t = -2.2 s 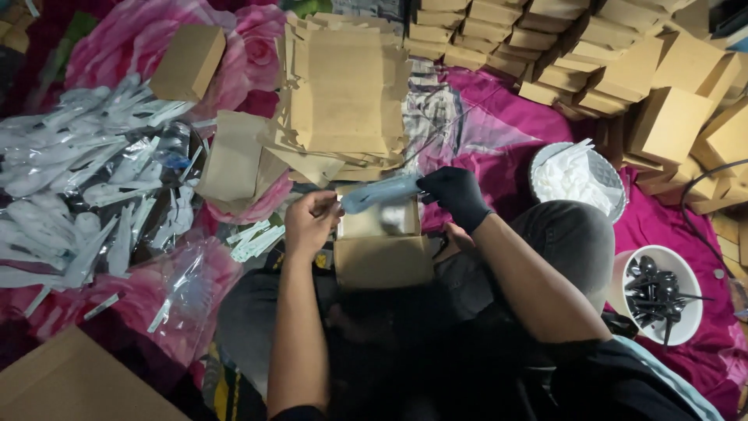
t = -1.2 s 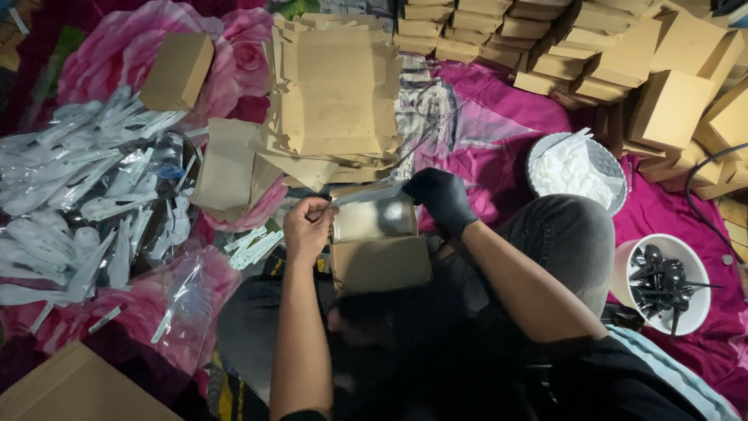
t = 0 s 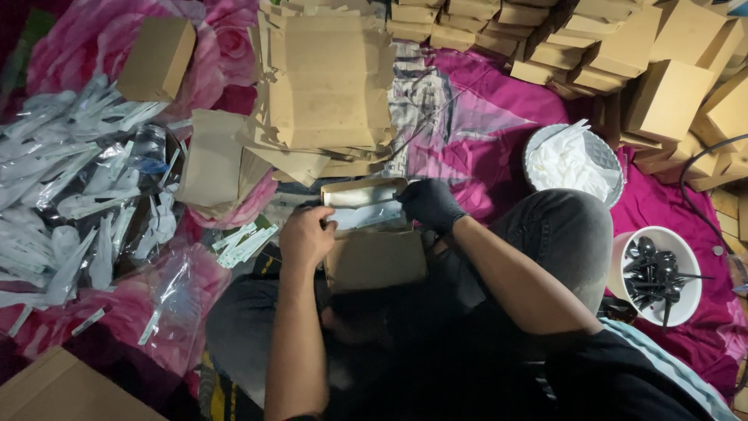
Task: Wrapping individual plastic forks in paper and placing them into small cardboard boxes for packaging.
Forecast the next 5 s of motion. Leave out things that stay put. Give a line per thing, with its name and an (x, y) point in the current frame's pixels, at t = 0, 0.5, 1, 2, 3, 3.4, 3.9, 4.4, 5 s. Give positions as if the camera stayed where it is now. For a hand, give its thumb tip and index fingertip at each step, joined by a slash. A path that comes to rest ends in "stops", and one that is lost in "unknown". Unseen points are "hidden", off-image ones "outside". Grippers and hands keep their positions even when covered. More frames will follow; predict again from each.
plastic-wrapped cutlery packet: (366, 215) (369, 225) (369, 227) (372, 229) (374, 232) (387, 228) hidden hidden hidden
small brown cardboard box: (372, 236) (372, 236) (374, 237) (378, 238) (378, 250) (384, 231) (386, 218) (383, 211) (383, 209)
left hand: (335, 224)/(333, 212) (334, 230)/(337, 230) (335, 227)/(343, 228) (337, 231)/(336, 231) (320, 284)/(335, 277) (334, 254)/(341, 245) (337, 215)/(329, 206) (338, 210)/(331, 207) (347, 197)/(336, 199)
right hand: (400, 202)/(399, 194) (403, 216)/(402, 211) (390, 212)/(398, 215) (387, 213)/(398, 213) (499, 239)/(491, 261) (422, 258)/(410, 216) (414, 206)/(414, 181) (406, 195)/(408, 179) (399, 193)/(404, 178)

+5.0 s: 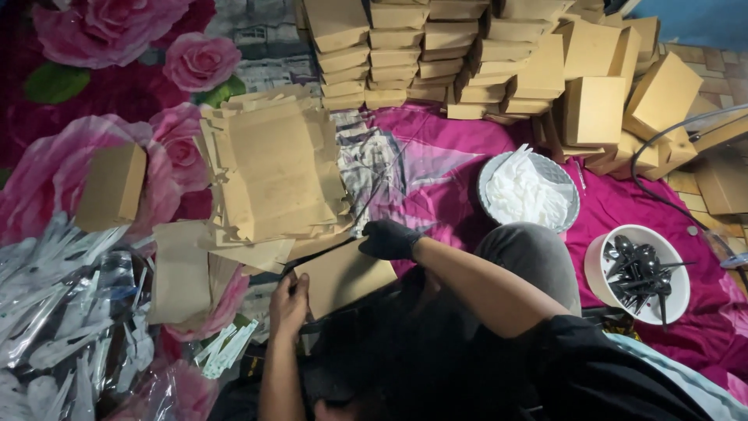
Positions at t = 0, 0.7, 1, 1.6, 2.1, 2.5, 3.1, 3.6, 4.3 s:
small brown cardboard box: (342, 275) (352, 283) (354, 286) (356, 288) (360, 293) (357, 297) (368, 340) (376, 345) (375, 345)
left hand: (304, 272)/(297, 274) (317, 278)/(307, 271) (325, 283)/(312, 270) (323, 292)/(319, 277) (327, 303)/(327, 288) (335, 301)/(328, 296) (342, 289)/(343, 277) (361, 299)/(363, 286) (359, 294)/(363, 282)
right hand: (360, 249)/(362, 233) (367, 250)/(356, 241) (374, 261)/(355, 248) (380, 254)/(362, 250) (373, 254)/(359, 243) (365, 261)/(349, 247) (369, 296)/(340, 285) (373, 301)/(348, 288) (374, 301)/(348, 289)

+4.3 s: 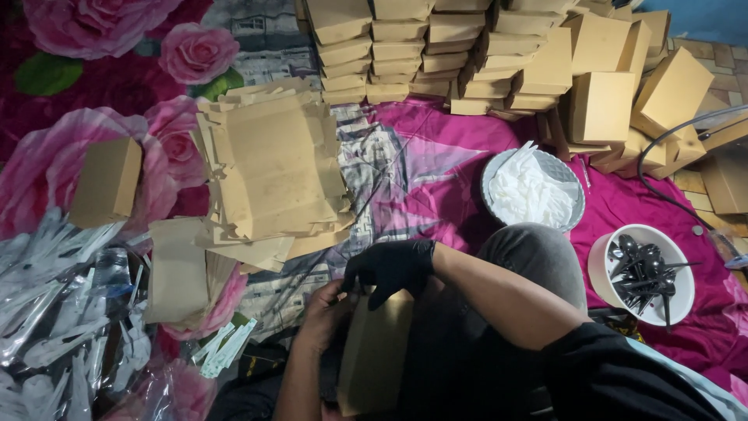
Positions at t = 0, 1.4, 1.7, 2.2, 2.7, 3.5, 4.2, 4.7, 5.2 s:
small brown cardboard box: (374, 349) (371, 354) (374, 355) (378, 353) (378, 348) (350, 270) (335, 290) (329, 124) (348, 4)
left hand: (358, 296)/(362, 283) (367, 296)/(366, 279) (369, 298)/(367, 279) (370, 298)/(368, 277) (361, 298)/(365, 281) (289, 278)/(293, 263) (275, 267)/(293, 276) (257, 267)/(253, 255) (280, 256)/(276, 247)
right hand: (373, 303)/(347, 290) (372, 320)/(349, 295) (374, 316)/(350, 286) (374, 309)/(355, 292) (371, 304)/(356, 289) (365, 219)/(348, 216) (331, 257)/(328, 231) (368, 123)/(355, 122) outside

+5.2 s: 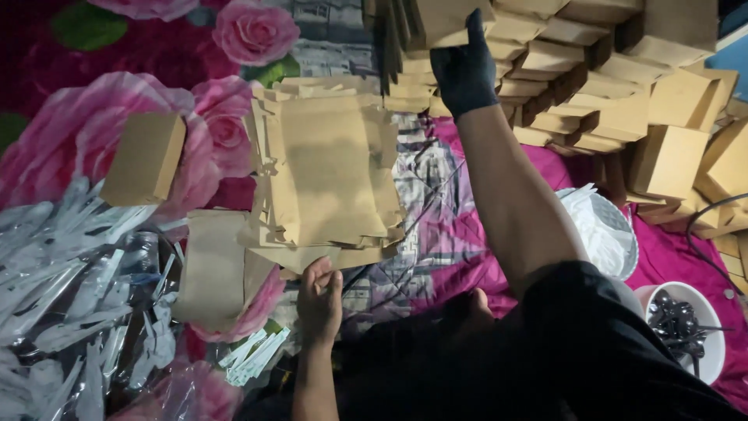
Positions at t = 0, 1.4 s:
flat unfolded cardboard box blank: (327, 171) (309, 205)
left hand: (336, 274)/(327, 260) (353, 273)/(342, 261)
right hand: (475, 16)/(455, 4) (344, 208)/(339, 183)

